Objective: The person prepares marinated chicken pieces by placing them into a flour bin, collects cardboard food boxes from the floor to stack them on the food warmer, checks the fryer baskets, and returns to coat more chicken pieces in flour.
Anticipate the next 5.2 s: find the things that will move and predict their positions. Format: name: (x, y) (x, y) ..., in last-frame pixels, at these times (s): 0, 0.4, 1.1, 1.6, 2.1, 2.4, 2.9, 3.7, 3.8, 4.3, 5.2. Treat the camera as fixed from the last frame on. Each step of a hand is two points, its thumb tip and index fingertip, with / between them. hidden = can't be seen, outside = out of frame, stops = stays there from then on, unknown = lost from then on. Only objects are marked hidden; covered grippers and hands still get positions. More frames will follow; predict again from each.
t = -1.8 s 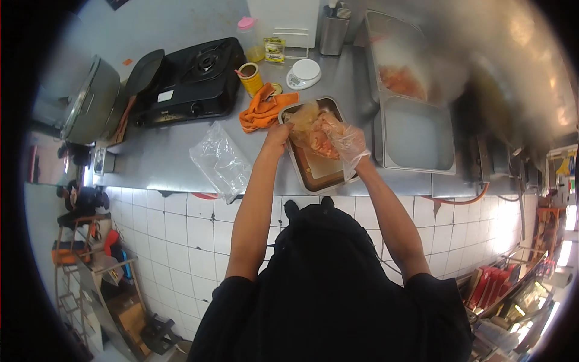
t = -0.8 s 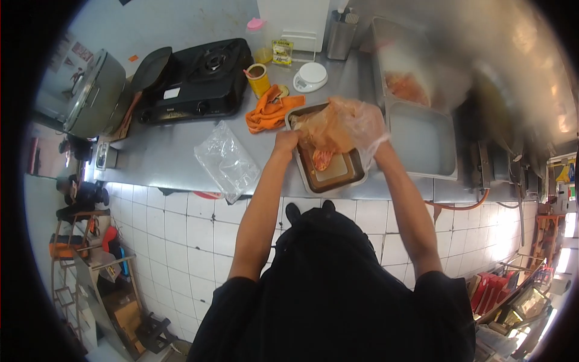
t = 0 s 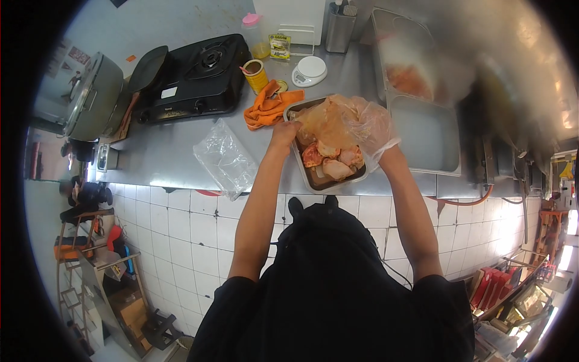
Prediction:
orange cloth: (270, 106) (270, 106) (270, 106) (270, 106) (270, 106) (269, 113) (269, 139) (270, 146) stops
translucent orange plastic bag: (329, 122) (318, 115) (322, 114) (320, 116) (318, 121) stops
marinated chicken piece: (350, 157) (350, 157) (354, 153) (356, 150) (338, 150) (348, 151) (412, 105) hidden hidden hidden hidden
marinated chicken piece: hidden hidden hidden hidden hidden hidden (350, 141) (342, 146) (342, 147) (343, 143) (320, 157)
left hand: (302, 123)/(302, 125) (300, 120)/(300, 121) (305, 121)/(303, 115) (308, 125)/(303, 117) (291, 114)/(291, 100) (273, 124)/(264, 122) (279, 153)/(268, 155) (278, 162)/(274, 156) (282, 162)/(279, 158) (283, 162)/(279, 157) (283, 161)/(275, 155)
right hand: (346, 114)/(346, 106) (322, 121)/(317, 112) (316, 135)/(317, 132) (326, 148)/(331, 143) (328, 154)/(335, 144) (340, 150)/(344, 144) (401, 106)/(394, 100) (346, 144)/(345, 143) (328, 154)/(329, 153) (339, 150)/(334, 142) (325, 160)/(317, 153)

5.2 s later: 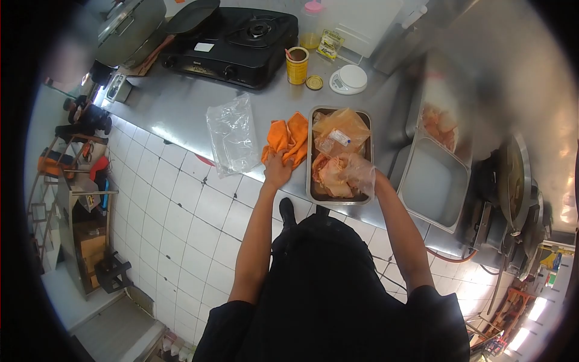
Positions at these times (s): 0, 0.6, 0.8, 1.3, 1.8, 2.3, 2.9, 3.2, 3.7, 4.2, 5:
marinated chicken piece: (334, 171) (332, 169) (332, 167) (333, 165) (350, 162) (448, 120) (434, 124) (437, 122) (437, 122) (437, 122) hidden
marinated chicken piece: hidden hidden hidden hidden hidden (342, 169) (342, 169) (342, 169) (332, 159) stops
right hand: (336, 175)/(330, 165) (335, 165)/(335, 161) (336, 165)/(336, 161) (329, 163)/(328, 159) (355, 153)/(355, 150) (448, 114)/(449, 114) (444, 116)/(446, 117) (458, 108)/(454, 110) (333, 157)/(334, 153) (331, 151)/(330, 146) (337, 166)/(334, 161)

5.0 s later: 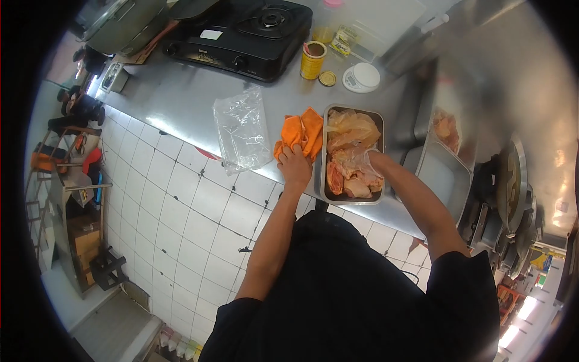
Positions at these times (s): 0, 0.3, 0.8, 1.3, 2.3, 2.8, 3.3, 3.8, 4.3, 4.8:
marinated chicken piece: (345, 161) (342, 163) (341, 166) (341, 164) (339, 161) (339, 162) (341, 160) (359, 162) (369, 155) (459, 134)
right hand: (351, 166)/(348, 160) (341, 165)/(337, 158) (340, 164)/(336, 158) (337, 161)/(334, 156) (335, 154)/(330, 151) (337, 158)/(337, 157) (345, 167)/(345, 160) (365, 166)/(370, 167) (369, 151)/(373, 152) (464, 132)/(458, 126)

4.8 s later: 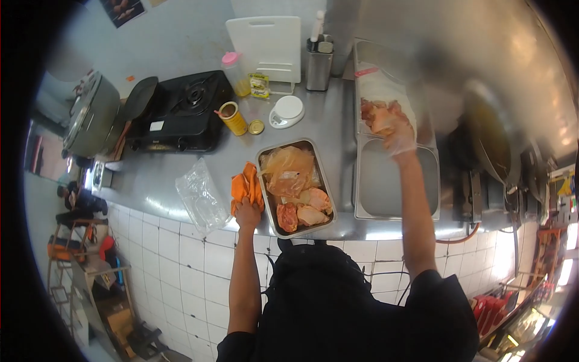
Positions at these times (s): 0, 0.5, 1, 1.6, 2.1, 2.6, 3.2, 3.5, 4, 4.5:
marinated chicken piece: (319, 199) (319, 199) (309, 199) (299, 195) (293, 187) (294, 192) (295, 191) (293, 191) (290, 190) (288, 191)
right hand: (390, 116)/(381, 113) (338, 153)/(332, 149) (306, 198)/(312, 194) (292, 198)/(298, 188) (295, 192)/(296, 188) (293, 198)/(300, 197) (295, 195)/(302, 195) (293, 194)/(299, 194) (291, 193)/(296, 189) (286, 193)/(292, 185)

